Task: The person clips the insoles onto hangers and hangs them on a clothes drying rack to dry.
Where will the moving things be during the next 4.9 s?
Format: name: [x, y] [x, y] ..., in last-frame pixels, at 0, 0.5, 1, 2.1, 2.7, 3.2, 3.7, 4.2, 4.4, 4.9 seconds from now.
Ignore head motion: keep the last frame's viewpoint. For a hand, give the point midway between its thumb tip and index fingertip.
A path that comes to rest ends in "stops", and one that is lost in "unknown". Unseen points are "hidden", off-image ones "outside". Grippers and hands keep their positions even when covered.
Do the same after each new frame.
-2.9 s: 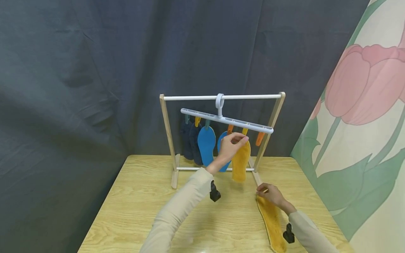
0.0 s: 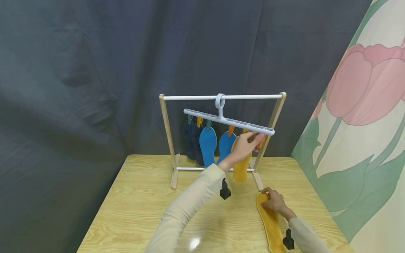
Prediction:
yellow insole: [271, 223] [270, 221] [268, 221] [266, 218] [265, 214] [262, 209] [260, 203] [256, 194] [256, 191] [252, 185]
right hand: [266, 198] [266, 196] [264, 194] [260, 189] [261, 185] [262, 184] [261, 180] [259, 174] [259, 172] [256, 166]

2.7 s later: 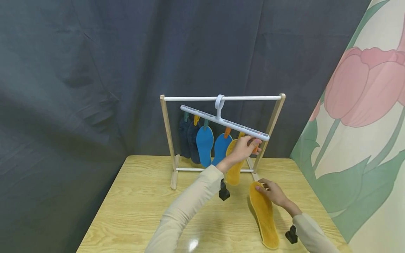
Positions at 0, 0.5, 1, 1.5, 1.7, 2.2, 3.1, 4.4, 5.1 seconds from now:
yellow insole: [264, 214] [262, 210] [259, 203] [256, 194] [256, 191] [252, 185] [251, 179] [252, 177] [250, 175]
right hand: [260, 185] [261, 185] [260, 180] [258, 175] [258, 172] [256, 167] [258, 162] stops

